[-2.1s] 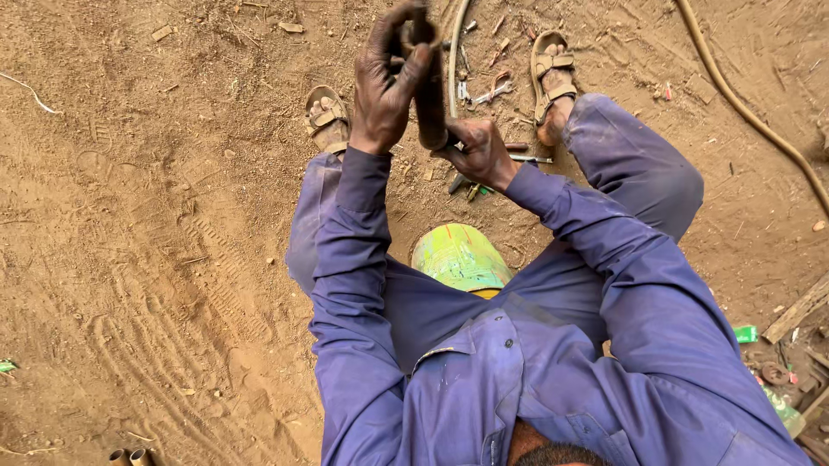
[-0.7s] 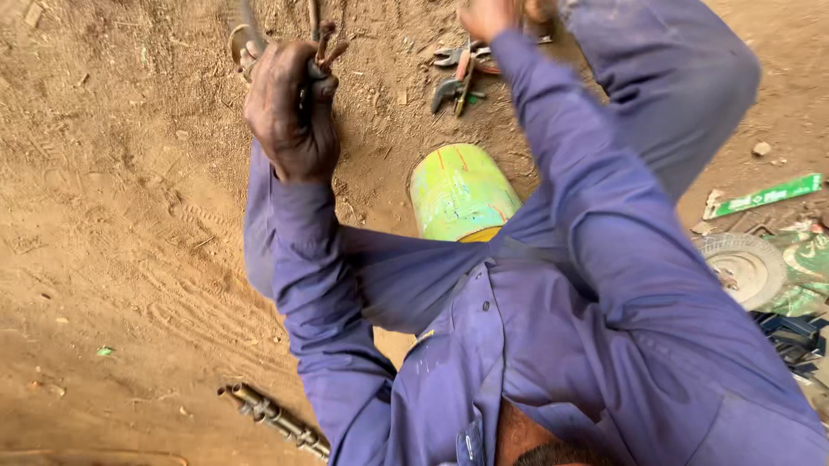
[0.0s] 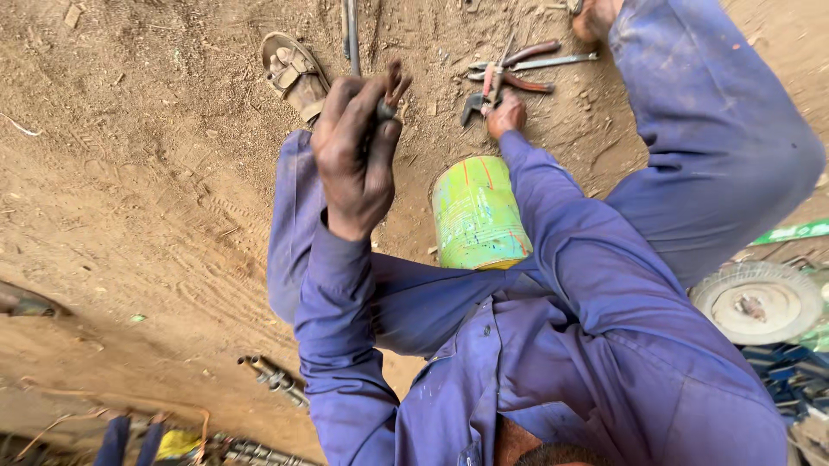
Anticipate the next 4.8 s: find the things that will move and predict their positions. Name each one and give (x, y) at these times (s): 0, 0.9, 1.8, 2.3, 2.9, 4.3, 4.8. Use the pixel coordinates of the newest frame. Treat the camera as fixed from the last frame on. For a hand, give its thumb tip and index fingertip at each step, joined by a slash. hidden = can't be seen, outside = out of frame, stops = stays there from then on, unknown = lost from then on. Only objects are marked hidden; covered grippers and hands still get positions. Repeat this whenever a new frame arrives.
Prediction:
electrode holder with red jaws and black lever: (484, 93) outside outside outside outside outside outside
thick grey welding cable: (352, 36) (325, 55) (326, 85) (325, 84) (319, 89) (341, 86) (338, 97)
left hand: (392, 117)/(384, 78) (429, 104)/(423, 80) (461, 101)/(459, 69) (462, 102)/(460, 68) (457, 99)/(473, 70) (485, 78)/(461, 78) (476, 90)/(455, 67)
right hand: (474, 94)/(487, 83) outside outside outside outside (531, 25)/outside (536, 46)/outside

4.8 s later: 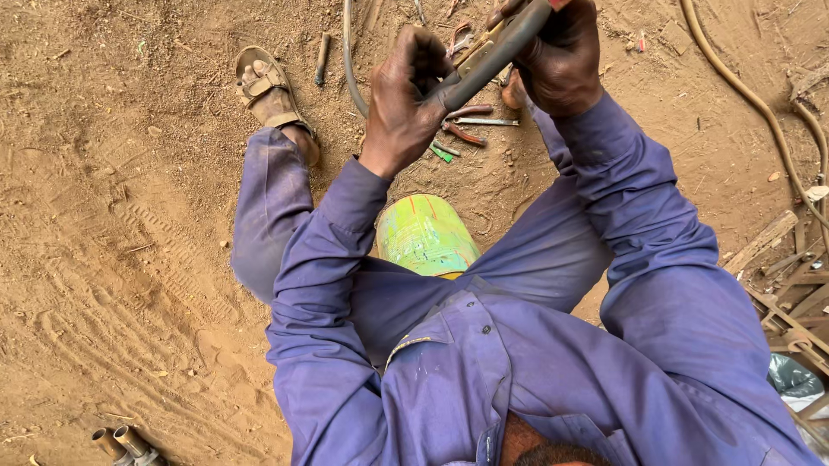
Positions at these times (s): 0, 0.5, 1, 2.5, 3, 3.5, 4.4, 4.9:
electrode holder with red jaws and black lever: (508, 36) (529, 54) (508, 46) (437, 82) (406, 88) (399, 78) (405, 53) outside
thick grey welding cable: (348, 65) (349, 75) (352, 76) hidden hidden hidden hidden outside
left hand: (462, 76)/(447, 58) (480, 99)/(475, 76) (472, 84)/(464, 72) (443, 92)/(435, 82) (424, 97)/(419, 73) (405, 97)/(422, 79) (410, 93)/(415, 51) (410, 68)/(408, 8)
right hand: (511, 44)/(515, 9) (502, 60)/(501, 48) (491, 89)/(495, 19) (462, 79)/(454, 73) unknown

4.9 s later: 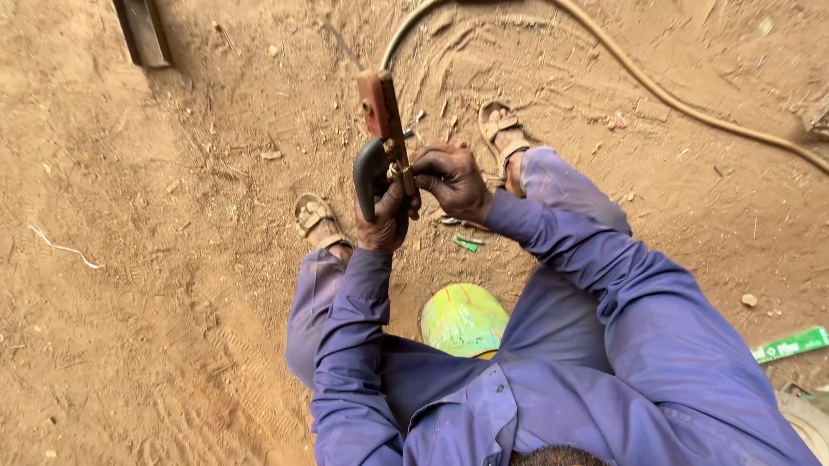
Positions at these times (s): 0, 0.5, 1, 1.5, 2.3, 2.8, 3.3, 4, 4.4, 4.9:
electrode holder with red jaws and black lever: (385, 133) (375, 130) (390, 138) (403, 141) (423, 143) (421, 145) (420, 145) (435, 150) (467, 152) (448, 152)
thick grey welding cable: (404, 28) (404, 29) (405, 31) (376, 112) (372, 144) (370, 151) (371, 152) (364, 184) (360, 205) (366, 203)
left hand: (397, 186)/(394, 148) (393, 176)/(392, 153) (403, 189)/(389, 148) (410, 190)/(405, 157) (421, 193)/(418, 163) (423, 190)/(421, 165) (427, 191)/(419, 155) (442, 190)/(439, 163) (455, 183)/(446, 157) (457, 181)/(445, 150)
right hand: (408, 181)/(409, 175) (410, 185)/(411, 172) (413, 184)/(409, 177) (427, 187)/(424, 179) (432, 181)/(430, 184) (431, 175)/(429, 166) (432, 175)/(430, 164) (447, 170)/(435, 172) (464, 150)/(461, 173) (461, 158)/(443, 162)

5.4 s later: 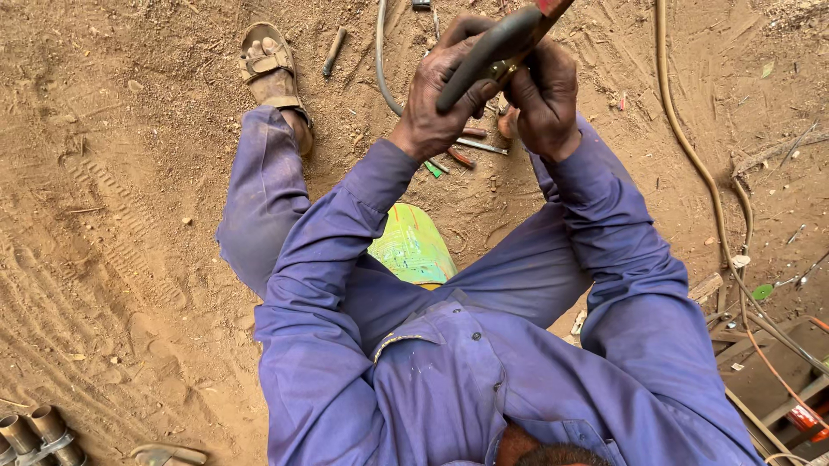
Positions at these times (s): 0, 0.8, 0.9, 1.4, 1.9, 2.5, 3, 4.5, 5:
electrode holder with red jaws and black lever: (514, 41) (516, 47) (519, 51) (525, 48) (523, 55) (537, 52) (499, 57) (396, 61) (391, 54)
thick grey welding cable: (380, 62) (385, 56) (385, 55) (382, 59) (381, 68) (376, 66) (393, 37) (425, 77) (434, 61)
left hand: (505, 86)/(512, 37) (504, 92)/(512, 45) (505, 94)/(512, 49) (507, 90)/(515, 48) (495, 94)/(489, 72) (492, 88)/(491, 66) (478, 112)/(475, 27) (415, 86)/(376, 63) (417, 105)/(373, 77)
right hand: (520, 65)/(500, 54) (517, 64)/(493, 65) (521, 64)/(497, 71) (526, 71)/(514, 46) (562, 47)/(553, 27) (530, 71)/(539, 37) (500, 70)/(514, 50) unknown

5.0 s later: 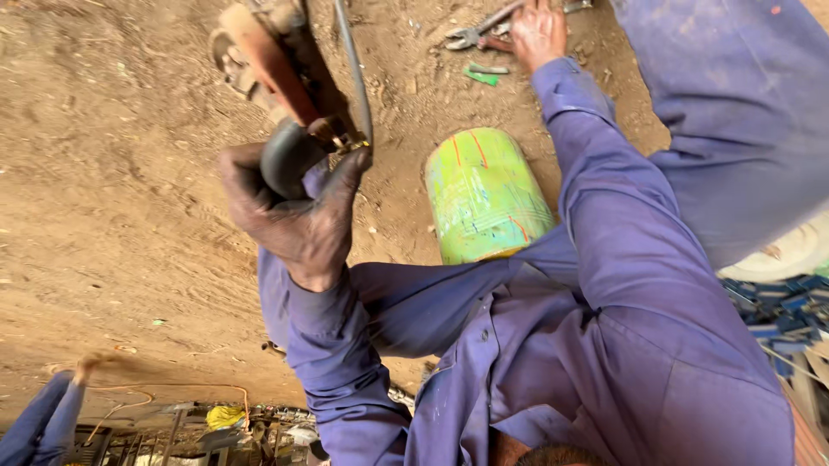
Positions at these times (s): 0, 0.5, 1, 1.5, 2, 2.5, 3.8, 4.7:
electrode holder with red jaws and black lever: (291, 110) (285, 116) (311, 121) (325, 115) (281, 104) (347, 139) (242, 182) (231, 142)
thick grey welding cable: (355, 71) (334, 115) (370, 187) (378, 185) (325, 83) (304, 102) hidden (282, 110)
long metal socket wrench: (495, 60) (456, 83) (402, 115) (434, 166) (402, 152) (409, 27) hidden (386, 92)
left hand: (360, 153)/(288, 155) (335, 152)/(273, 122) (359, 155)/(295, 128) (372, 151)/(307, 123) (334, 131)/(276, 112) (386, 189)/(327, 147) (301, 211)/(236, 185) (292, 169)/(218, 150)

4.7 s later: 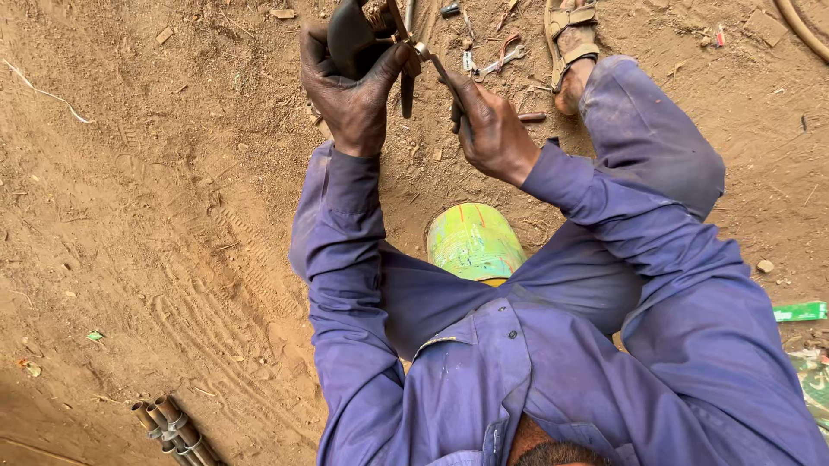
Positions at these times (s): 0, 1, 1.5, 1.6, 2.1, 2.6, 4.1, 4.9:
electrode holder with red jaws and black lever: (372, 26) (369, 32) (406, 54) (408, 57) (353, 41) (400, 39) (408, 21) (466, 38)
thick grey welding cable: (411, 16) (409, 24) (397, 20) (395, 19) (382, 14) (414, 111) (441, 117) (412, 50)
long metal socket wrench: (447, 83) (446, 108) (452, 44) (453, 33) (447, 91) (503, 36) (500, 22) (509, 28)
left hand: (400, 53)/(356, 37) (395, 59)/(351, 48) (426, 94)/(391, 68) (424, 100)/(386, 74) (382, 76)/(341, 59) (417, 71)/(384, 52) (403, 37)/(444, 30) (487, 100)/(468, 68)
right hand: (462, 107)/(448, 68) (471, 168)/(453, 102) unknown

